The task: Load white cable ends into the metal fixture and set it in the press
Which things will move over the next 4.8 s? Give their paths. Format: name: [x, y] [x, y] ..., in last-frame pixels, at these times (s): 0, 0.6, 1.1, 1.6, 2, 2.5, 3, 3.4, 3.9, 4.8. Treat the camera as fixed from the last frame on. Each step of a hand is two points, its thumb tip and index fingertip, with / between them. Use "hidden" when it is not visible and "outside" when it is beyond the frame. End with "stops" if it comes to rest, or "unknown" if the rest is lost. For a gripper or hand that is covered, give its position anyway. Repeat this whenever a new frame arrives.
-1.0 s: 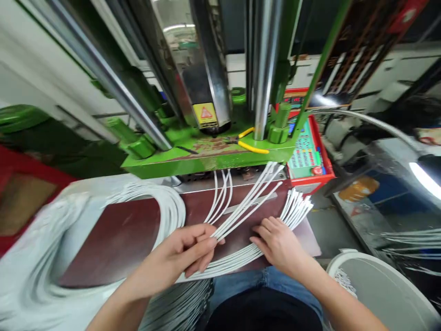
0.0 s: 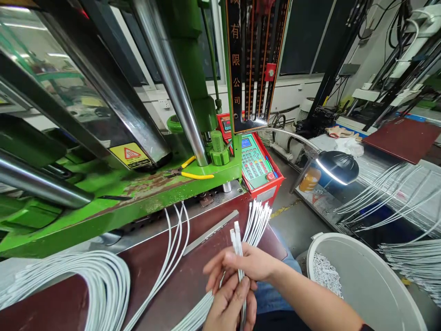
bunch of white cables: [241, 276] [252, 291] [229, 311] [220, 302] [220, 300] [226, 291] [228, 290] [226, 292] [227, 292] [223, 295]
metal fixture bar: [211, 232] [211, 232] [208, 234] [207, 221] [215, 229] [210, 228] [219, 225] [219, 226] stops
right hand: [227, 252]/[207, 266] [232, 267]/[216, 254] [213, 237]/[211, 227] [209, 227]/[202, 216] [212, 224]/[202, 221] [212, 225]/[202, 222] [216, 220]/[206, 218] [214, 222]/[204, 222] stops

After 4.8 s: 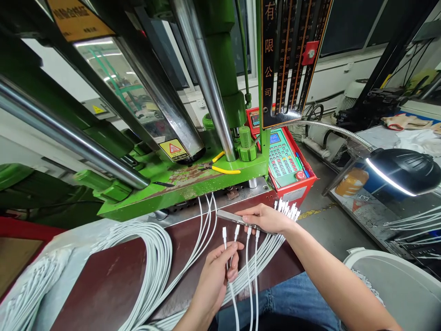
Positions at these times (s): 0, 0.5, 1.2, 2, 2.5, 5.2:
bunch of white cables: [245, 287] [245, 289] [245, 288] [242, 289] [242, 285] [216, 281]
metal fixture bar: [241, 220] [240, 221] [239, 222] [236, 222] [234, 222] [155, 265]
left hand: [239, 244]/[242, 248] [240, 242]/[243, 248] [241, 241]/[243, 246] [231, 242]/[237, 244] [232, 235]/[235, 240] [204, 214]/[214, 215]

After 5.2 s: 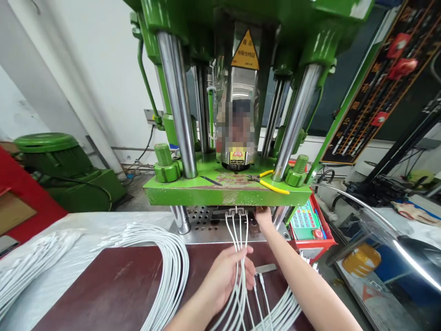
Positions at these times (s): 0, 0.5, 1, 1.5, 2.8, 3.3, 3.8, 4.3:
bunch of white cables: [239, 267] [262, 297] [260, 296] [262, 300] [267, 315] [266, 315] [202, 274] [163, 250]
metal fixture bar: hidden [240, 240] [243, 243] [238, 244] [259, 257] [245, 246] [241, 225] [233, 244]
white plastic molding runner: [236, 214] [245, 243] [246, 247] [245, 251] hidden hidden hidden hidden
left hand: [244, 242]/[249, 246] [229, 226]/[232, 234] [233, 231]/[236, 239] [236, 234]/[238, 244] [244, 240]/[248, 251] [249, 254]/[257, 263] unknown

